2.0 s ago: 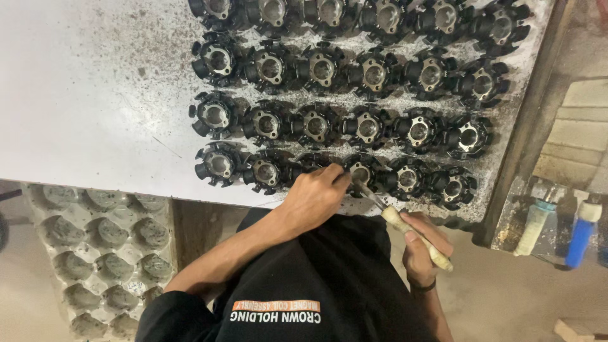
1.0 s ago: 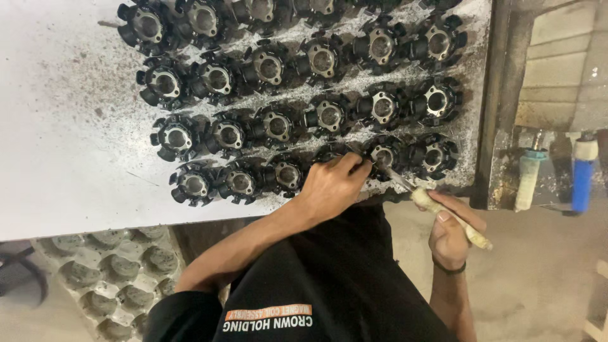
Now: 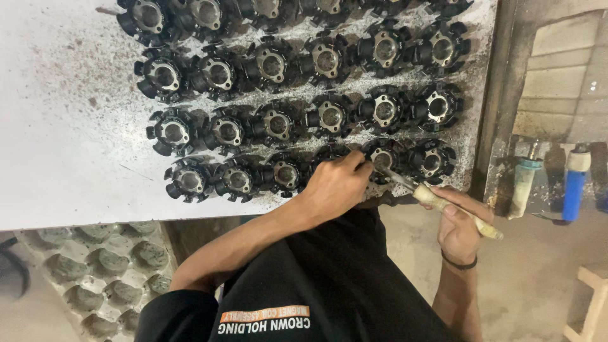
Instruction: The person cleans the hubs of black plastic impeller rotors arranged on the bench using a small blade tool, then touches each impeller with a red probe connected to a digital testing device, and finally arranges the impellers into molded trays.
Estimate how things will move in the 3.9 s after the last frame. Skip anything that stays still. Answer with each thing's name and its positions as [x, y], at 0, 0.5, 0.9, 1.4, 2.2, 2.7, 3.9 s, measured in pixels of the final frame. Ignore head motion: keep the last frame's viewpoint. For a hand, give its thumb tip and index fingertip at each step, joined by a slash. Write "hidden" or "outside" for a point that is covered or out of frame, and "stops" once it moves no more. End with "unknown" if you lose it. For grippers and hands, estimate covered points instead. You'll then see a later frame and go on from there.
cream tape-wrapped soldering iron: [439, 202] [439, 203] [480, 183] [433, 159] [425, 163] [427, 163] [432, 100]
thin silver solder wire: [365, 162] [367, 161] [366, 139] [365, 110] [371, 101] [372, 100] [371, 37]
left hand: [359, 177]/[366, 166] [360, 179]/[364, 169] [363, 174]/[379, 154] [353, 123]/[367, 111] [358, 120]/[365, 112] [361, 118]/[366, 112] [360, 55]/[363, 55]
right hand: [453, 211]/[441, 191] [452, 213]/[440, 192] [495, 191]/[479, 171] [449, 167]/[442, 149] [439, 172]/[434, 155] [439, 173]/[435, 155] [441, 104]/[436, 87]

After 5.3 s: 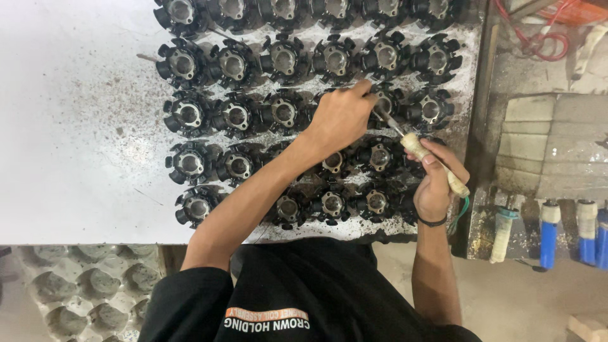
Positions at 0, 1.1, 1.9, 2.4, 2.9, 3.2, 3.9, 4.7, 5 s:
cream tape-wrapped soldering iron: [420, 151] [438, 99] [430, 100] [431, 98] [430, 98] [433, 98] [437, 37] [432, 40] [436, 35]
thin silver solder wire: [370, 94] [274, 169] [283, 173] [282, 176] [284, 176] [282, 177] [282, 162] [282, 147] [275, 147]
left hand: [360, 112]/[365, 106] outside [365, 58]/[365, 56] stops
right hand: [429, 159]/[425, 143] [443, 101]/[437, 86] [434, 99]/[428, 85] [436, 98]/[428, 84] [436, 98]/[430, 85] [435, 99]/[430, 85] [443, 38]/[437, 25] [435, 40]/[430, 27] [441, 38]/[433, 23]

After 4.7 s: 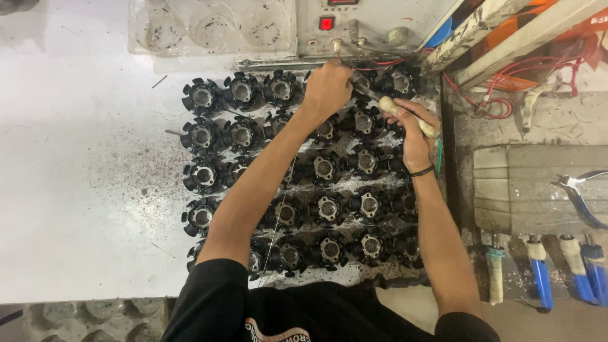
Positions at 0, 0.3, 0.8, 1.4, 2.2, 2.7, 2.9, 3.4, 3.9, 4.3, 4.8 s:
cream tape-wrapped soldering iron: [396, 110] [399, 107] [398, 110] [397, 109] [544, 283] [513, 264] stops
blue soldering iron with taped grip: [572, 255] [572, 255] [572, 255] [572, 255] [572, 255] [572, 255] [572, 255] [574, 255] [548, 324] [433, 254] [486, 292]
thin silver solder wire: [283, 199] [277, 200] [284, 199] [284, 199] [379, 259] [411, 307] [389, 292] [403, 300] [419, 297] [434, 272] [411, 247]
left hand: [345, 83]/[345, 82] [345, 84]/[347, 81] [345, 81]/[349, 81] [345, 82]/[346, 78] [372, 263]/[381, 256] [398, 302]/[407, 301] [383, 287]/[394, 287] [395, 298]/[405, 296] [414, 297]/[421, 296] [439, 277]/[442, 276] [413, 256]/[416, 246]
right hand: [401, 110]/[395, 101] [405, 108]/[397, 98] [403, 110]/[397, 100] [401, 110]/[396, 100] [546, 283]/[553, 271] [542, 304]/[528, 282] [519, 279]/[526, 271] [545, 259]/[557, 258] [541, 329]/[563, 335] [414, 302]/[433, 298] [500, 309]/[491, 277]

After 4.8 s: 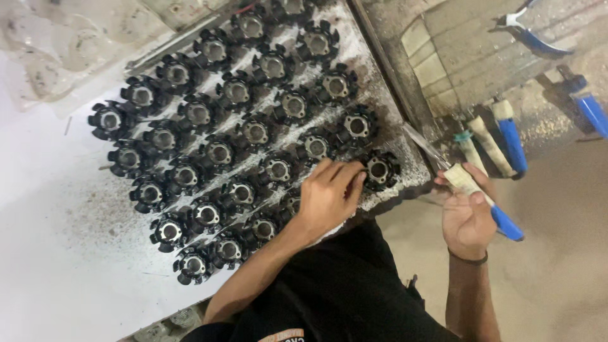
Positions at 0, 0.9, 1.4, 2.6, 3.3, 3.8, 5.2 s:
blue soldering iron with taped grip: [463, 181] [434, 218] [435, 219] [444, 183] [412, 175] [415, 172] [399, 118]
thin silver solder wire: [362, 173] [365, 171] [365, 171] [356, 123] [286, 232] [285, 232] [325, 90]
left hand: [366, 180]/[366, 170] [361, 183]/[368, 172] [358, 185]/[366, 170] [349, 143]/[351, 127] [339, 140]/[345, 133] [338, 140]/[342, 134] [321, 103]/[321, 90]
right hand: [476, 193]/[462, 165] [434, 220]/[431, 204] [435, 223]/[432, 204] [453, 189]/[453, 170] [415, 174]/[412, 161] [416, 172]/[412, 160] [400, 114]/[395, 103]

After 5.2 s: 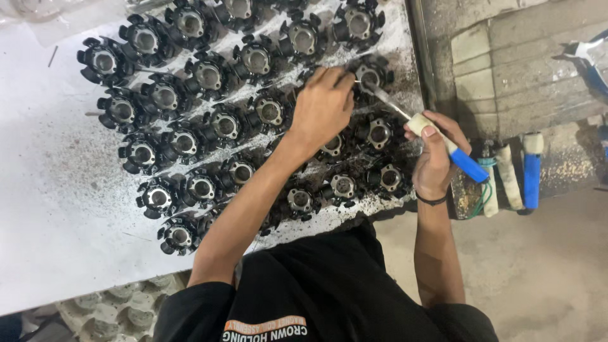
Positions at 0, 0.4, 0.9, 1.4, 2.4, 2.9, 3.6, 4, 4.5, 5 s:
blue soldering iron with taped grip: [427, 130] [421, 130] [423, 132] [420, 131] [412, 74] [409, 75] [410, 76] [421, 29] [393, 13] [393, 6]
thin silver solder wire: [355, 82] [355, 78] [356, 76] [357, 74] [272, 174] [278, 162] [280, 159] [271, 215] [266, 149] [265, 157]
left hand: [348, 94]/[351, 80] [348, 91]/[353, 85] [348, 90]/[354, 85] [348, 92]/[355, 79] [331, 40]/[340, 29] [334, 33]/[342, 31] [336, 32]/[339, 32] outside outside outside
right hand: [431, 128]/[428, 114] [426, 129]/[424, 114] [426, 132]/[425, 116] [424, 133]/[424, 116] [415, 75]/[413, 59] [414, 76]/[410, 61] [414, 77]/[411, 60] [417, 31]/[415, 19] [398, 16]/[397, 1] [399, 8]/outside

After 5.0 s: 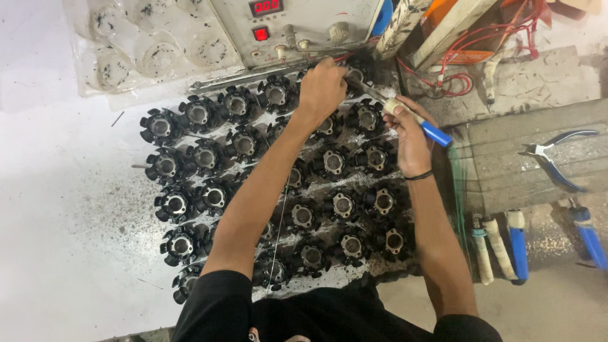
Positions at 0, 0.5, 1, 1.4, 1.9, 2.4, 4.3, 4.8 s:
blue soldering iron with taped grip: [397, 109] [400, 107] [400, 106] [428, 114] [551, 293] [534, 235] [534, 235] hidden
thin silver solder wire: [282, 214] [284, 210] [287, 206] [292, 205] [334, 200] [308, 279] [135, 267] hidden
short thin grey sleeve: [197, 138] [197, 138] [197, 138] [197, 138] hidden hidden hidden [513, 55]
left hand: [340, 81]/[342, 78] [340, 78]/[345, 75] [339, 79]/[343, 77] [337, 74]/[338, 70] [325, 203]/[331, 196] [291, 281]/[299, 262] [139, 301]/[108, 297] unknown
right hand: [400, 108]/[398, 98] [403, 106]/[400, 95] [403, 106]/[400, 95] [433, 121]/[431, 105] [576, 311]/[563, 290] [448, 268]/[444, 251] [163, 234]/[155, 224] [533, 54]/[529, 64]

